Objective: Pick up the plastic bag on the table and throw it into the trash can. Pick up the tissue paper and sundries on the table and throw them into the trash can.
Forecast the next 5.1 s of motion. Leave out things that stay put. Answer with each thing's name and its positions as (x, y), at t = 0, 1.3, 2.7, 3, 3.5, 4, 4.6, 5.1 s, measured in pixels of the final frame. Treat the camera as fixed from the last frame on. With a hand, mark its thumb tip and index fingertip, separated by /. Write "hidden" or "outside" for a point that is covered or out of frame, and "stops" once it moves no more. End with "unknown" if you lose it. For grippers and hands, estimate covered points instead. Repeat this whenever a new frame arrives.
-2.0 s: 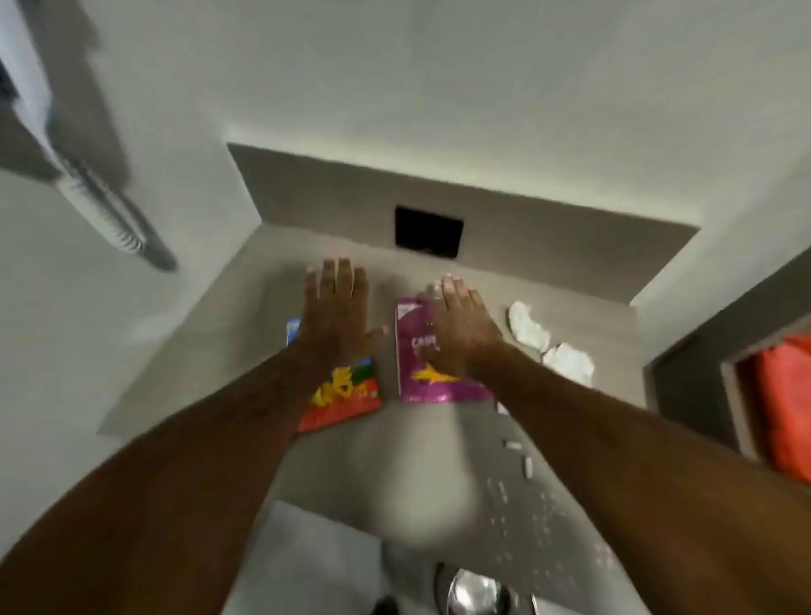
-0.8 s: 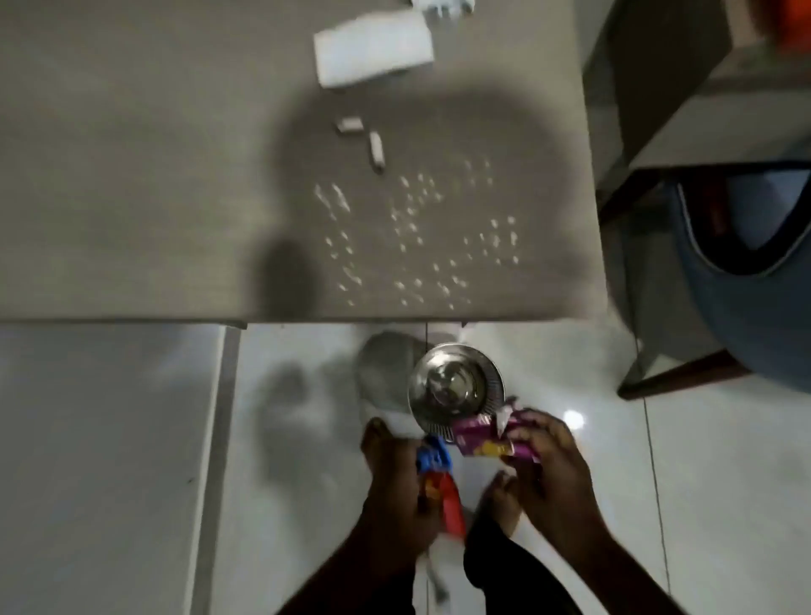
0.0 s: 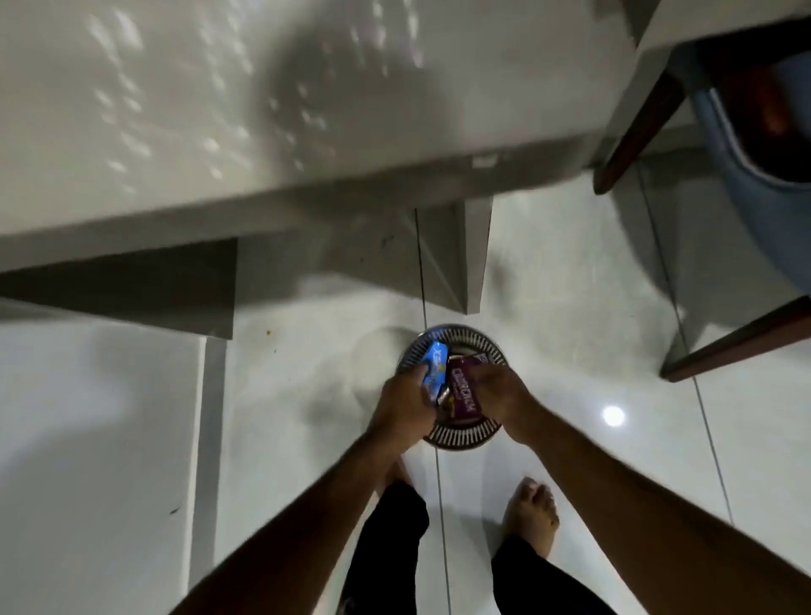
purple snack bag: (465, 387) hidden (460, 405) stops
long crumpled white tissue: hidden outside (470, 368) hidden hidden hidden hidden hidden
round crumpled white tissue: hidden outside (471, 385) hidden hidden hidden hidden hidden
folded white tissue: hidden outside (441, 379) hidden hidden hidden hidden hidden
left hand: (425, 389)/(431, 372) outside (416, 382)/(425, 357) (153, 384)/(188, 324) outside unknown
right hand: (471, 378)/(463, 376) outside (489, 387)/(475, 368) (395, 435)/(378, 390) outside outside (483, 403)/(492, 400) (541, 397)/(538, 374)

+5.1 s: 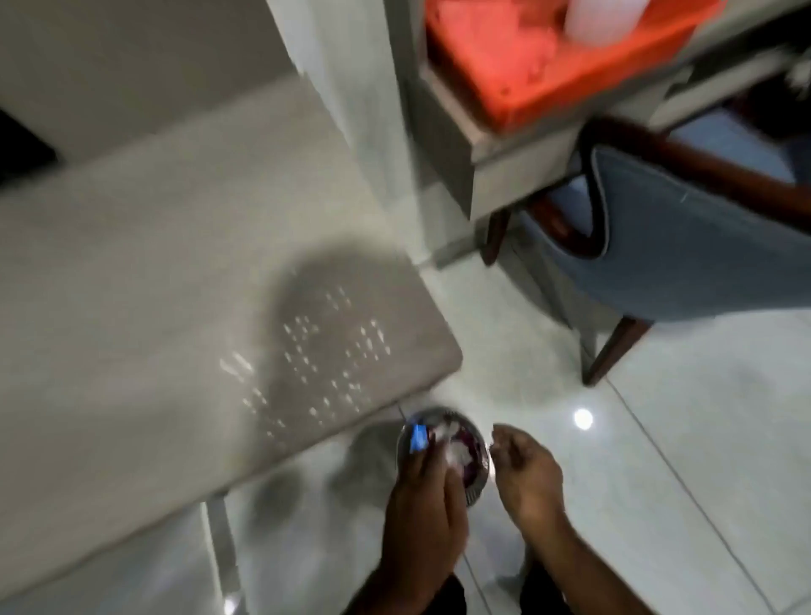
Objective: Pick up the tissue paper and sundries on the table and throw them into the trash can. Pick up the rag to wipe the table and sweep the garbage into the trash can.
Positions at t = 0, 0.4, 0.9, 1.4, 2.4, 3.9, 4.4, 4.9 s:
coral red rag: (494, 38) (494, 38) (478, 3) (486, 65) (517, 475) (272, 432) (255, 410) (426, 490)
metal mesh trash can: (446, 454) (446, 454) (446, 454) (446, 454) (447, 451) hidden (298, 594) (399, 526)
left hand: (454, 470)/(450, 442) (393, 171)/(357, 128) (367, 154)/(317, 141) (359, 155)/(311, 128) (426, 478)/(430, 498) unknown
right hand: (496, 449)/(490, 435) (506, 192)/(514, 156) (475, 7)/(477, 14) (478, 27)/(477, 10) (506, 445)/(500, 450) (306, 421)/(223, 390) (253, 483)/(198, 441) (429, 511)/(411, 469)

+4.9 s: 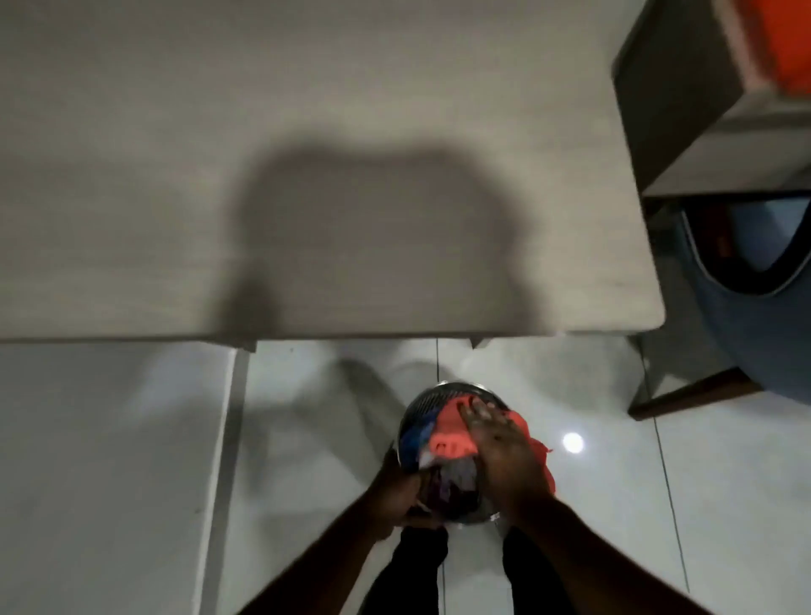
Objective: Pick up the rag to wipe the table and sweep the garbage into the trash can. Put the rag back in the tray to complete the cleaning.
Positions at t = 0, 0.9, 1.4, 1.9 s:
coral red rag: (471, 434) (536, 384) hidden outside
metal mesh trash can: (456, 454) (728, 464) (728, 464) hidden
left hand: (444, 470)/(440, 448) (551, 398)/(540, 408) unknown
right hand: (471, 454)/(466, 409) (570, 424)/(548, 408) unknown

